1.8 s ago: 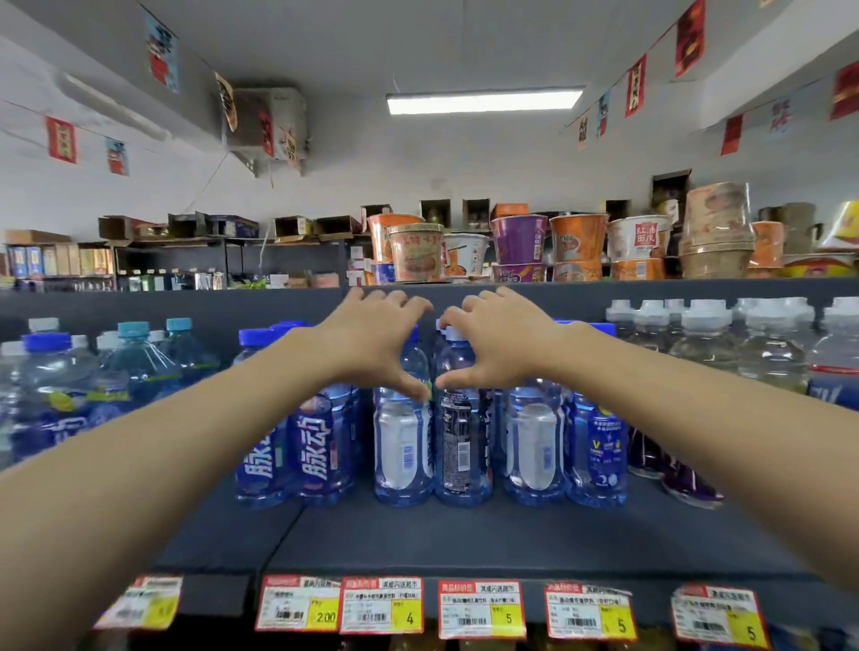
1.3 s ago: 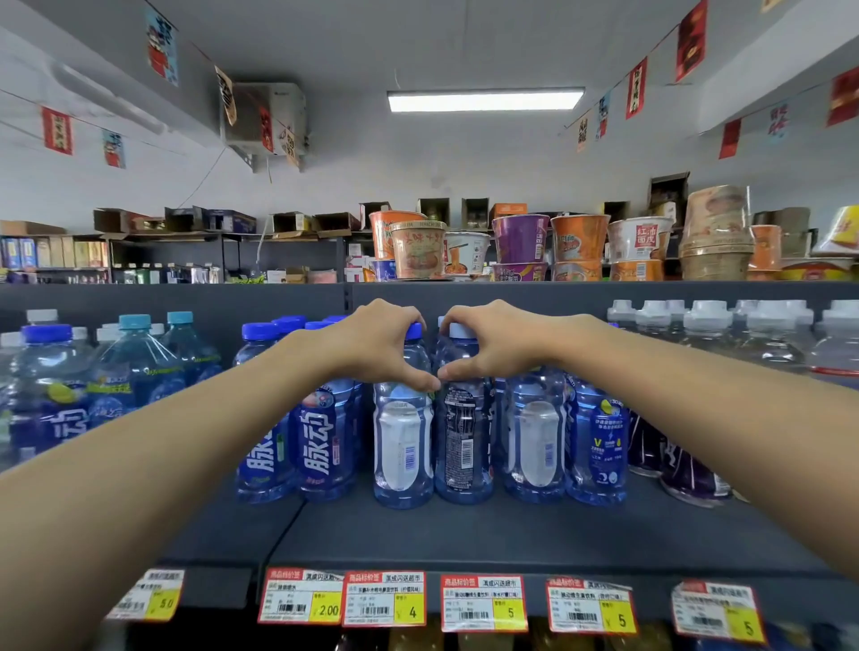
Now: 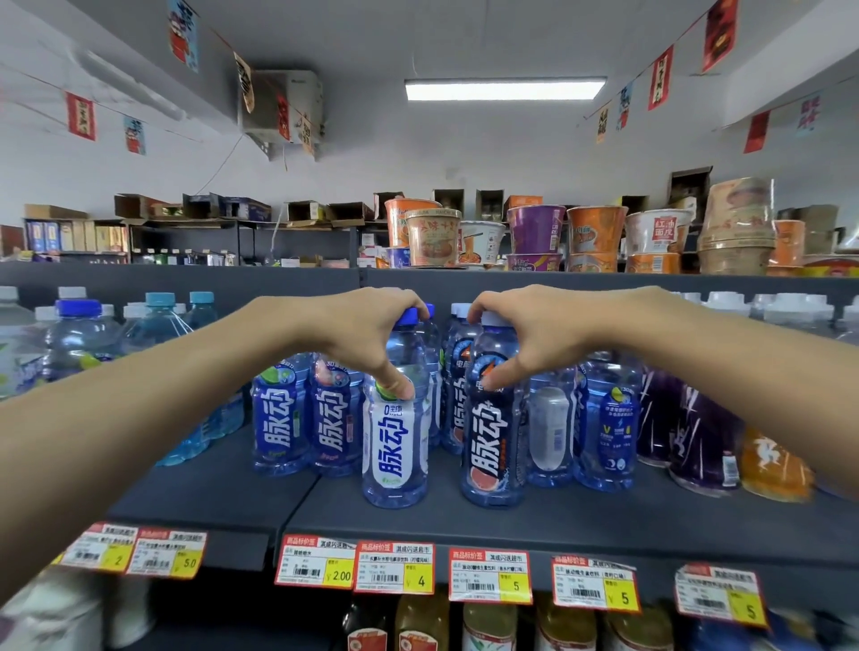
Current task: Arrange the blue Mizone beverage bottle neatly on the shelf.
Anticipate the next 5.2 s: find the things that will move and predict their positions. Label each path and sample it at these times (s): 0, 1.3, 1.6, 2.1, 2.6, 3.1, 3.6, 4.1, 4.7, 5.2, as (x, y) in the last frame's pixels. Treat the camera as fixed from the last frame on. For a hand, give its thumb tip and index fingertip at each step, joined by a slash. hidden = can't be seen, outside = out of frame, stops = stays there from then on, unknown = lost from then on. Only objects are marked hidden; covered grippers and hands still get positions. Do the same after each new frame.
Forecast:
white-label lime Mizone bottle: (396, 413) (344, 420) stops
dark-label electrolyte Mizone bottle: (494, 413) (565, 426) stops
white-label lime Mizone bottle: (425, 376) (425, 376) (415, 383) (415, 384) (416, 388) (414, 389) (411, 389) (416, 392) (416, 392) (410, 398)
dark-label electrolyte Mizone bottle: (458, 378) (458, 378) (465, 382) (465, 382) (466, 383) (464, 383) (463, 385) (471, 391) (471, 391) (467, 397)
left hand: (415, 392)/(424, 311) (437, 361)/(432, 318) (430, 325)/(419, 305) (430, 327)/(419, 311) (417, 322)/(422, 304) (430, 327)/(417, 309) (434, 348)/(433, 309) (423, 323)/(437, 314) (426, 329)/(435, 298) (400, 323)/(375, 342)
right hand: (480, 387)/(471, 321) (463, 370)/(462, 311) (466, 328)/(482, 315) (458, 313)/(478, 317) (454, 316)/(481, 313) (459, 313)/(465, 309) (445, 335)/(451, 306) (451, 324)/(456, 312) (464, 329)/(476, 299) (527, 320)/(553, 336)

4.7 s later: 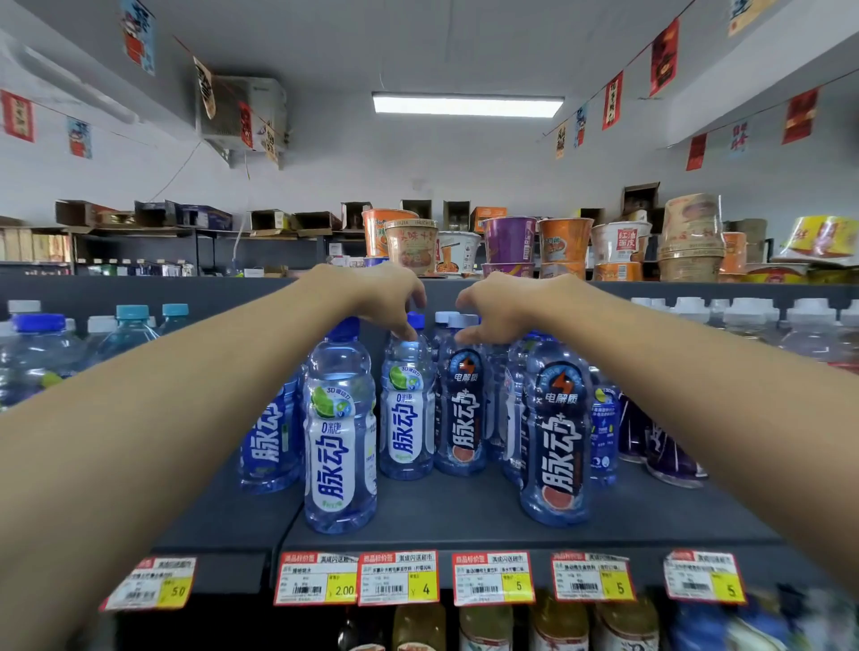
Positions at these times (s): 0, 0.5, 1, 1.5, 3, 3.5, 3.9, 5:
white-label lime Mizone bottle: (340, 430) (339, 429) (389, 426) (396, 424) (404, 433) (405, 418) (403, 419) (428, 424)
dark-label electrolyte Mizone bottle: (556, 425) (554, 423) (477, 422) (467, 421) (475, 431) (477, 420) stops
dark-label electrolyte Mizone bottle: (463, 397) (470, 368) stops
left hand: (416, 338)/(422, 306) (396, 331)/(370, 351) (436, 303)/(420, 333) (416, 436)/(410, 307) (425, 483)/(406, 301) (435, 550)/(387, 400) (432, 539)/(390, 404) (547, 444)/(461, 313)
right hand: (454, 337)/(463, 307) (516, 327)/(541, 341) (448, 318)/(464, 326) (454, 437)/(454, 314) (456, 469)/(487, 301) (450, 531)/(477, 433) (455, 536)/(478, 432) (535, 459)/(544, 395)

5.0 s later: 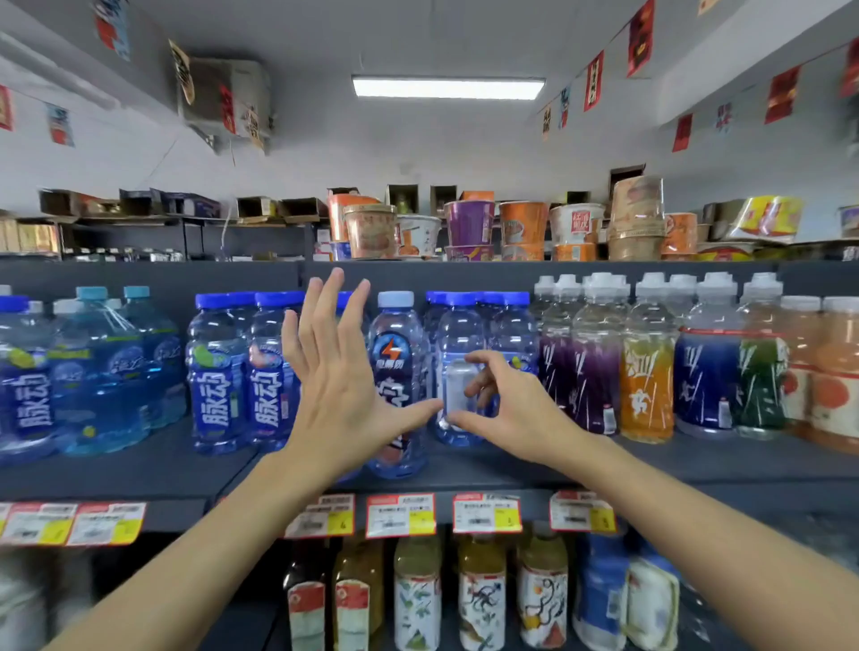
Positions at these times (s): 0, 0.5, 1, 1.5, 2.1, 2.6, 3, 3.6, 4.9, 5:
white-label peach Mizone bottle: (460, 369) (460, 369) (460, 373) (460, 373) (497, 382) (493, 383) (492, 384) (488, 386) (459, 391) (459, 391)
blue pineapple Mizone bottle: (515, 356) (515, 356) (513, 371) (538, 375) (563, 380) (558, 381) (561, 382) (561, 382) (554, 386) (555, 387)
left hand: (441, 399)/(364, 286) (496, 398)/(488, 295) (486, 384)/(477, 287) (491, 378)/(478, 292) (533, 378)/(512, 288) (531, 380)/(514, 286) (522, 381)/(513, 288) (513, 400)/(522, 314) (479, 400)/(494, 323) (478, 401)/(494, 324)
right hand: (447, 416)/(463, 362) (511, 362)/(527, 306) (495, 366)/(512, 284) (526, 373)/(533, 293) (549, 350)/(549, 286) (537, 351)/(545, 296) (547, 354)/(551, 296) (553, 384)/(541, 296) stops

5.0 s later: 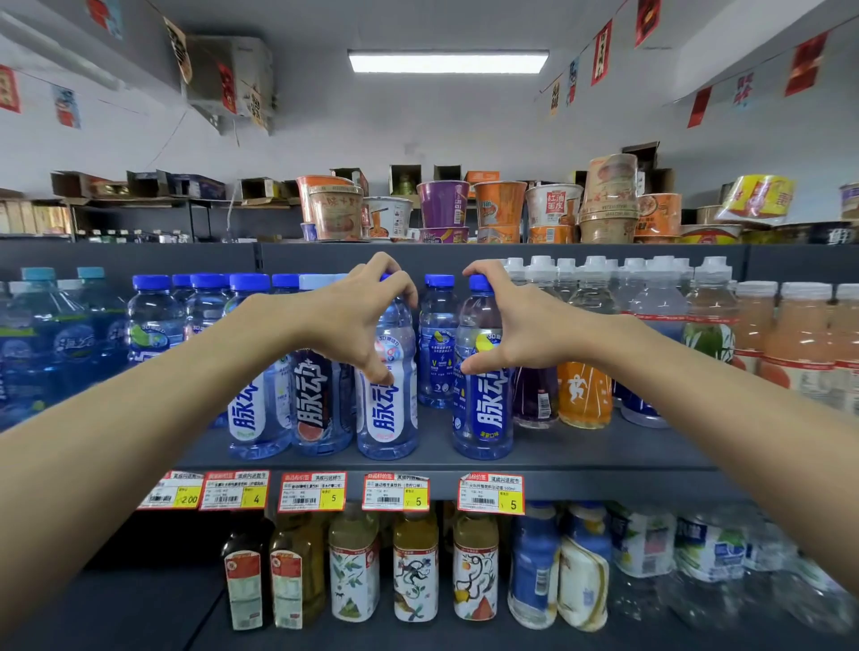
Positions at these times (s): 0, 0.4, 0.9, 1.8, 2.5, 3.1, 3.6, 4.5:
white-label peach Mizone bottle: (388, 362) (388, 362) (388, 362) (405, 324) stops
left hand: (392, 383)/(414, 307) (407, 369)/(416, 304) (426, 236)/(421, 262) (388, 282)/(407, 280) (407, 288)/(410, 279) (390, 281)/(405, 281) stops
right hand: (463, 368)/(462, 280) (457, 352)/(463, 273) (444, 224)/(438, 259) (439, 285)/(426, 281) (439, 288)/(433, 279) (439, 288)/(431, 283) (439, 294)/(431, 281) (434, 296)/(423, 282)

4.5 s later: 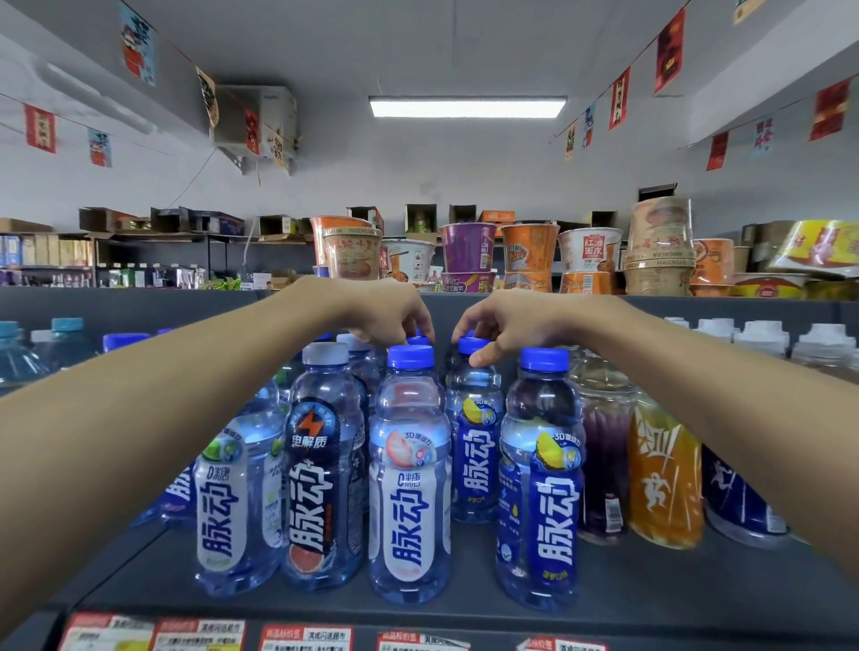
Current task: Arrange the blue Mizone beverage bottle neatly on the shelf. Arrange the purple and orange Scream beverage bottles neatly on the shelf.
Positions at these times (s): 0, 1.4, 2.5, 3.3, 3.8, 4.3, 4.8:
blue pineapple Mizone bottle: (541, 479) (504, 480) (485, 477) (488, 475) (501, 476) stops
blue pineapple Mizone bottle: (475, 432) (459, 446) hidden hidden hidden hidden hidden
left hand: (408, 344)/(431, 341) (467, 403)/(449, 371) (414, 481)/(432, 346) (421, 626)/(456, 425) (656, 544)/(650, 425) (623, 486)/(551, 445) (639, 500)/(562, 465)
right hand: (469, 364)/(454, 345) (477, 312)/(490, 371) (447, 475)/(484, 348) (472, 617)/(490, 459) (665, 480)/(673, 423) (643, 482)/(691, 430) (670, 507)/(706, 446)

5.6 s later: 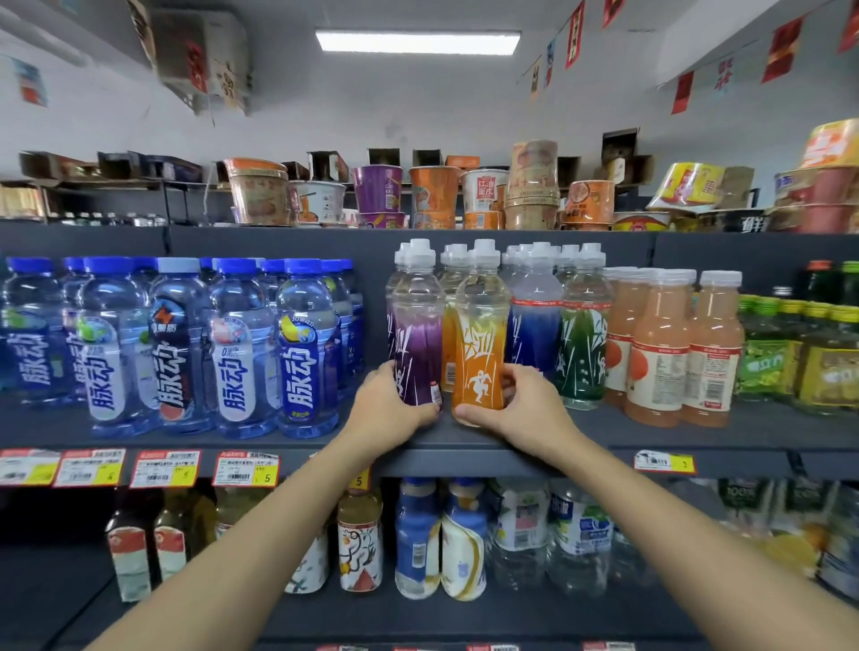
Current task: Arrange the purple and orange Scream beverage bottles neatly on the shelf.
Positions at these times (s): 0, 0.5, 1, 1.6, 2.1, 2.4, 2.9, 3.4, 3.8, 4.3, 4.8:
purple Scream bottle: (417, 332) (413, 333) (409, 333) (405, 334) (405, 335) (388, 335) (386, 335) (385, 341) stops
orange Scream bottle: (481, 333) (476, 334) (480, 334) (506, 337) (548, 339) (561, 339) stops
left hand: (439, 408)/(411, 373) (438, 411)/(405, 374) (431, 419)/(388, 370) (428, 420)/(385, 378) (430, 420)/(386, 380) (412, 417)/(376, 391) (412, 387)/(381, 320) (409, 336)/(402, 244) stops
right hand: (455, 414)/(479, 381) (465, 413)/(484, 368) (456, 414)/(494, 375) (485, 425)/(521, 376) (539, 426)/(558, 377) (550, 422)/(568, 374) (486, 394)/(487, 349) (452, 299)/(459, 240) (435, 287)/(445, 253) (458, 314)/(454, 253) (449, 322)/(458, 244)

